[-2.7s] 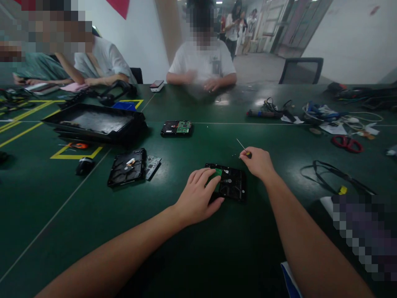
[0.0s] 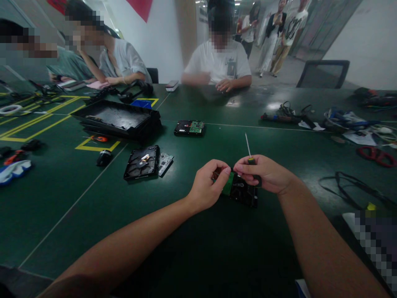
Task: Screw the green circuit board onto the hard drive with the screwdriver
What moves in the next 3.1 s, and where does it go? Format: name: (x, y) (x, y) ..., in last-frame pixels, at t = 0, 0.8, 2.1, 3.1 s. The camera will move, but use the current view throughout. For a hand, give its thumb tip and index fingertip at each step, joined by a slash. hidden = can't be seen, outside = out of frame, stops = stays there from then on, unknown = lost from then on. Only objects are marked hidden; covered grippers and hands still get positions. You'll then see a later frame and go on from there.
black and yellow screwdriver: (251, 160) (257, 155) (254, 157) (241, 165)
left hand: (230, 171)/(231, 172) (224, 168)/(223, 170) (227, 188)/(234, 178) (227, 191)/(233, 183)
right hand: (236, 169)/(238, 171) (239, 162)/(242, 163) (238, 165)/(241, 164) (234, 170)/(233, 172)

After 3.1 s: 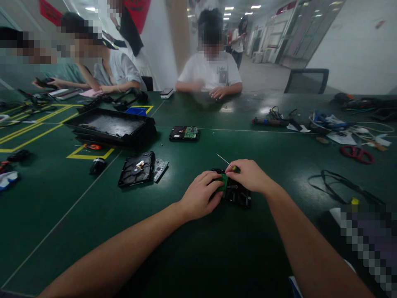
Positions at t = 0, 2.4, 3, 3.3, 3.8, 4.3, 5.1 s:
black and yellow screwdriver: (234, 167) (234, 168) (235, 166) (235, 168) (238, 163) (248, 151) (249, 152)
left hand: (221, 193)/(227, 185) outside (221, 207)/(228, 191) (219, 205)/(228, 190) (219, 203)/(227, 188) (215, 193)/(218, 185) (219, 202)/(225, 186)
right hand: (228, 172)/(227, 174) (229, 173)/(227, 176) (228, 173)/(227, 175) (228, 174)/(227, 175) (236, 169)/(234, 160) (246, 159)/(245, 150) (243, 155)/(245, 146)

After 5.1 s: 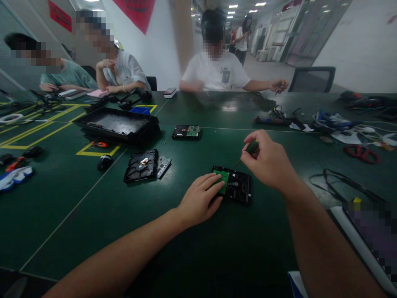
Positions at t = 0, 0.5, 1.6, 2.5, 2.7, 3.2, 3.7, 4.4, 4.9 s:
black and yellow screwdriver: (250, 149) (245, 151) (241, 150) (236, 156) (235, 155) (240, 155) (234, 156) (236, 154) (238, 155)
left hand: (220, 197)/(227, 182) (220, 198)/(227, 184) (220, 197)/(228, 184) (213, 183)/(215, 172) (211, 182)/(212, 174) (212, 182)/(213, 176) (214, 184)/(213, 176) (214, 185)/(218, 173) (214, 186)/(218, 174)
right hand: (244, 152)/(246, 143) (239, 154)/(239, 146) (234, 153)/(237, 141) (233, 145)/(230, 147) (235, 142)/(233, 146) (241, 137)/(237, 147) (236, 141)/(227, 149) (236, 140)/(228, 143) (236, 138)/(231, 142)

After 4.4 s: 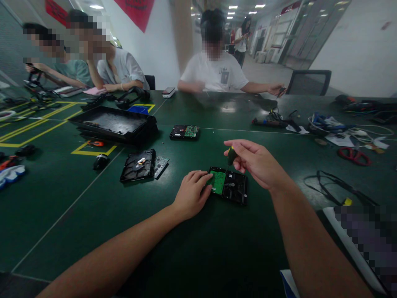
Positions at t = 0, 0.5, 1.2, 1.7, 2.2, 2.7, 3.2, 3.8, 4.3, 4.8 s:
right hand: (232, 143)/(224, 146) (231, 141)/(227, 144) (228, 146)/(231, 150) (227, 147)/(230, 151) (228, 146)/(233, 151) (229, 144)/(230, 150) (232, 142)/(238, 148) (236, 137)/(227, 151) stops

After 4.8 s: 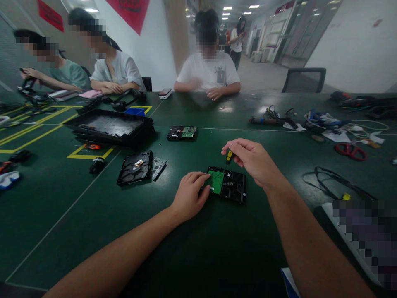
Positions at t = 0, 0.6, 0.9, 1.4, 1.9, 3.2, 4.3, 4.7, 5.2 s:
left hand: (209, 187)/(213, 175) (208, 187)/(211, 174) (207, 184)/(208, 174) (207, 184)/(208, 173) (207, 185)/(210, 174) (215, 196)/(214, 176) stops
right hand: (228, 142)/(225, 151) (225, 145)/(223, 150) (223, 149)/(215, 146) (224, 146)/(225, 152) (229, 141)/(229, 149) (229, 142)/(231, 148) (233, 138)/(231, 146) (231, 139)/(232, 145) (234, 141)/(233, 143)

